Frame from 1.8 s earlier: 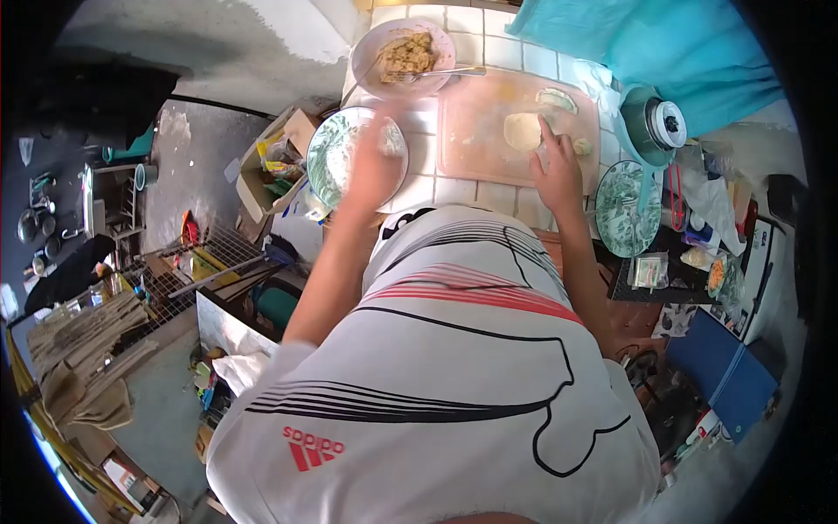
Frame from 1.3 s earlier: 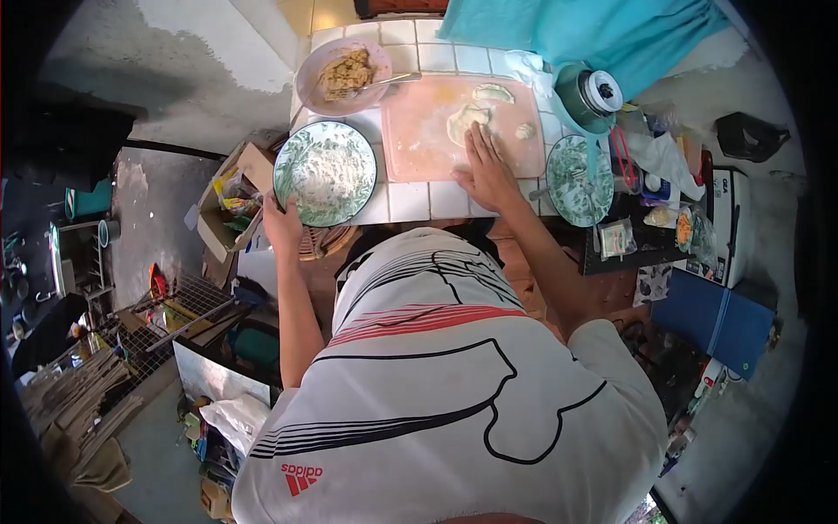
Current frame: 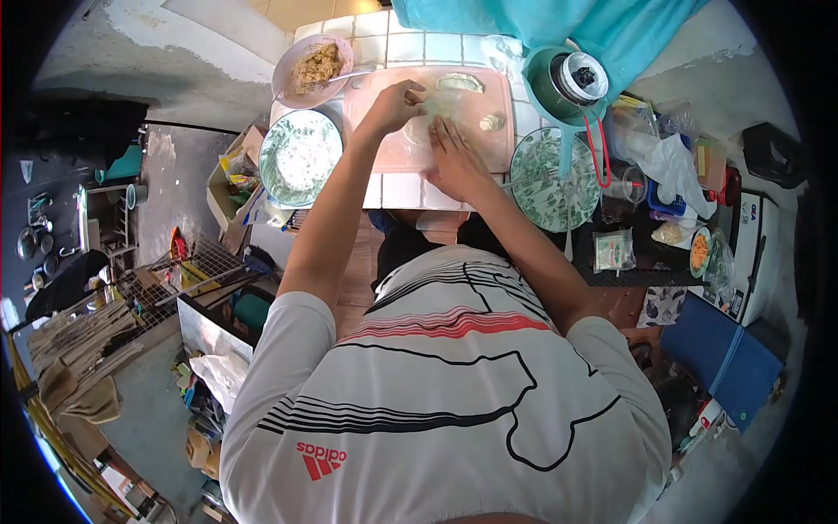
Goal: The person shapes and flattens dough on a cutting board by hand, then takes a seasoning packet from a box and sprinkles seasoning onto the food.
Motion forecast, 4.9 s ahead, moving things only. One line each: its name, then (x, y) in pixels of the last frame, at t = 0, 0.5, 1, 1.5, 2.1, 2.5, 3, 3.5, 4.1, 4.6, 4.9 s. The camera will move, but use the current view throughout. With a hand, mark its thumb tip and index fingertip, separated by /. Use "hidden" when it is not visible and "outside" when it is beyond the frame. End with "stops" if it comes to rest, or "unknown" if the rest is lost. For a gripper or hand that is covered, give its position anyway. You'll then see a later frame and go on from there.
left hand: (421, 110)/(421, 92) (425, 146)/(422, 117) (423, 152)/(416, 117) (423, 167)/(417, 132) (430, 153)/(420, 117) (427, 143)/(421, 111) (428, 148)/(426, 112) (426, 152)/(416, 116) (446, 170)/(432, 124) (420, 163)/(410, 123) (418, 155)/(410, 120)
right hand: (425, 169)/(435, 126) (443, 150)/(441, 116) (436, 162)/(434, 122) (445, 161)/(439, 126) (438, 152)/(433, 115) (449, 143)/(436, 109) (461, 146)/(450, 111) (447, 163)/(437, 141) (407, 111)/(420, 97) (402, 113)/(417, 104) (406, 102)/(417, 97)

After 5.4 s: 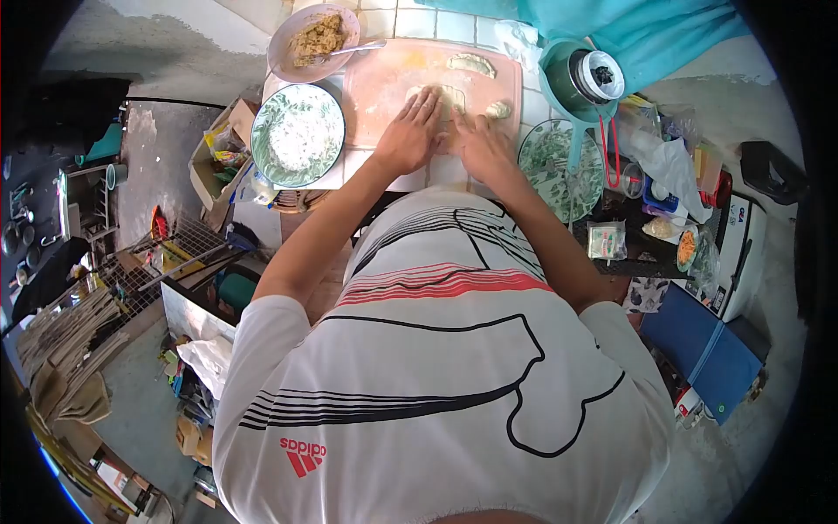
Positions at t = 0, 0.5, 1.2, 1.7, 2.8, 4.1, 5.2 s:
left hand: (440, 131)/(434, 94) (427, 119)/(438, 90) (444, 153)/(446, 116) (461, 168)/(456, 119) (428, 142)/(422, 102) (433, 113)/(439, 91) (428, 176)/(425, 168)
right hand: (468, 144)/(456, 110) (477, 134)/(468, 99) (472, 98)/(460, 81) (443, 85)/(467, 84) (459, 94)/(459, 91) (447, 126)/(447, 98) (436, 169)/(435, 167)

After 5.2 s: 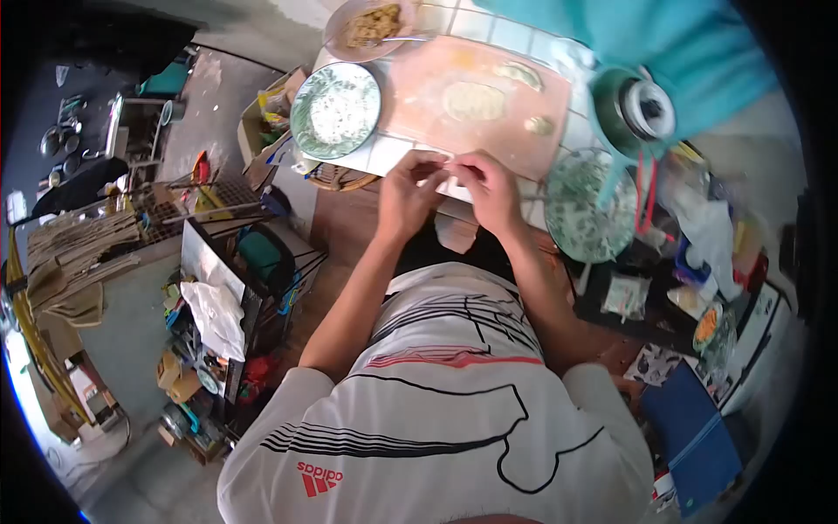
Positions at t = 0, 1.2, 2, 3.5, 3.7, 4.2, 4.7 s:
left hand: (444, 173)/(444, 164) (325, 310)/(336, 317) (214, 210)/(218, 211) (509, 264)/(518, 259) (504, 249)/(506, 246) (302, 127)/(309, 128) (288, 119)/(287, 119)
right hand: (453, 167)/(453, 166) (367, 304)/(367, 306) (204, 175)/(196, 160) (517, 266)/(526, 259) (518, 245)/(530, 237) (507, 139)/(513, 130) (516, 77)/(537, 66)

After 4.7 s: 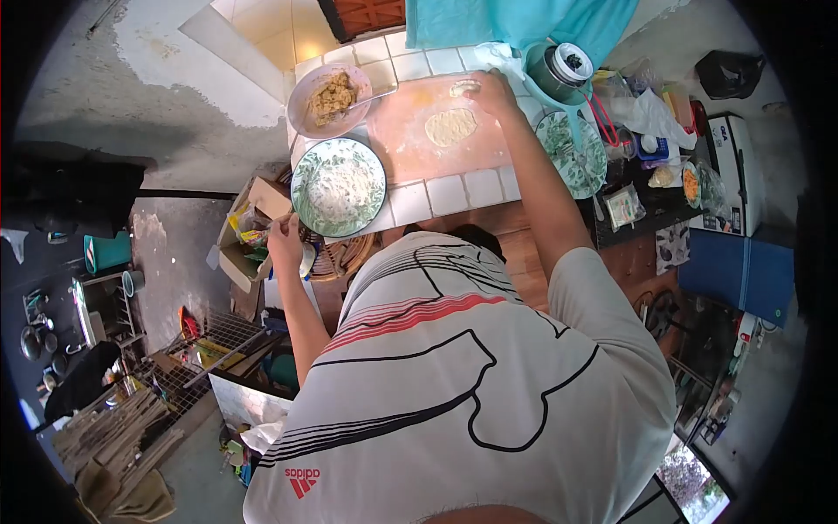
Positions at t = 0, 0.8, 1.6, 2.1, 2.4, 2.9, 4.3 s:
small dough ball: hidden hidden (501, 112) (516, 166) (515, 191) (478, 199) (520, 181)
left hand: (295, 216)/(289, 218) (286, 207)/(289, 215) (499, 156)/(495, 145) (507, 157)/(516, 153) (519, 188)/(515, 178) (487, 204)/(480, 190) (523, 173)/(535, 172)
right hand: (466, 93)/(475, 76) (494, 114)/(503, 103) (497, 122)/(499, 113) (534, 174)/(530, 152) (548, 188)/(543, 176) (494, 205)/(486, 185) (593, 193)/(600, 190)

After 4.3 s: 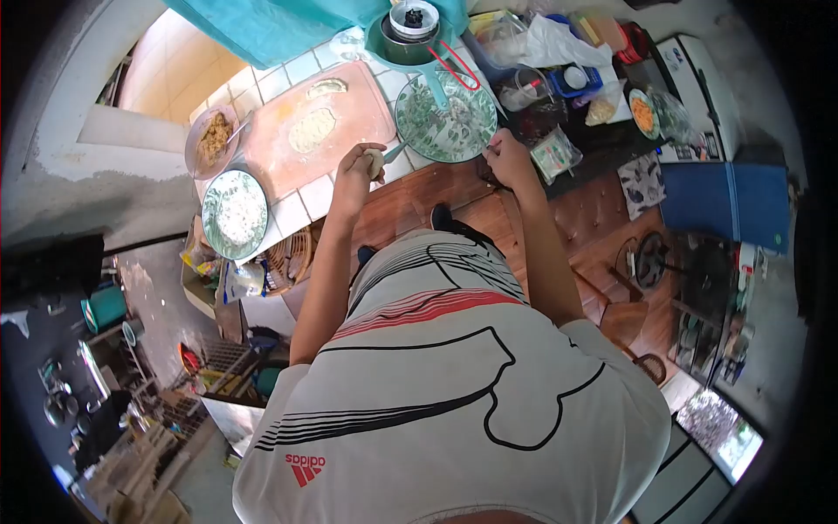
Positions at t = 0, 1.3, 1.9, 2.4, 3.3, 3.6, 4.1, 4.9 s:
small dough ball: (375, 164) (459, 129) (464, 123) stops
yellow seasoning packet: (195, 255) (195, 255) (195, 255) (195, 255) (167, 299) (173, 312) (193, 273) (246, 153)
left hand: (367, 156)/(383, 150) (457, 135)/(446, 130) (311, 261)/(317, 259) (217, 324)/(219, 321) (142, 322)/(139, 312) (132, 330)/(134, 326) (125, 318)/(129, 314) (194, 215)/(211, 201)
right hand: (485, 150)/(495, 144) (469, 123)/(470, 118) (326, 255)/(327, 255) (204, 271)/(204, 267) (149, 324)/(151, 321) (146, 341)/(148, 335) (172, 278)/(165, 283) (217, 173)/(226, 155)

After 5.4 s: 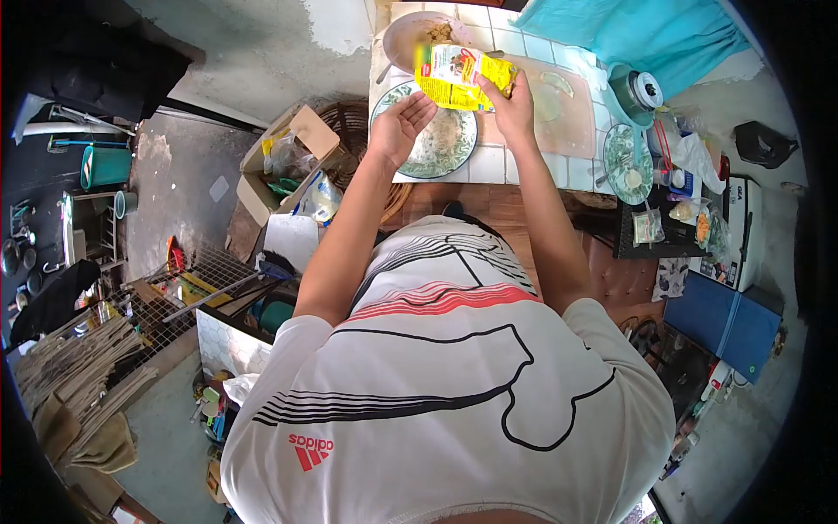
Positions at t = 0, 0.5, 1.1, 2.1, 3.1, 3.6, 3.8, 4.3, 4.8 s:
yellow seasoning packet: (462, 77) (466, 73) (516, 129) (640, 243) (650, 255) (649, 252) (649, 253) (650, 253) (641, 230)
left hand: (405, 98)/(424, 95) (407, 95)/(418, 91) (403, 92)/(410, 92) (663, 168)/(663, 166) (695, 180)/(694, 178) (686, 167)/(686, 168) (686, 167)/(685, 166) (685, 157)/(686, 153) (600, 77)/(598, 75)
right hand: (479, 78)/(492, 72) (478, 74)/(491, 68) (525, 142)/(534, 138) (656, 258)/(655, 251) (663, 270)/(661, 266) (661, 268)/(659, 265) (662, 268)/(660, 265) (664, 268)/(661, 262) (658, 246)/(653, 238)

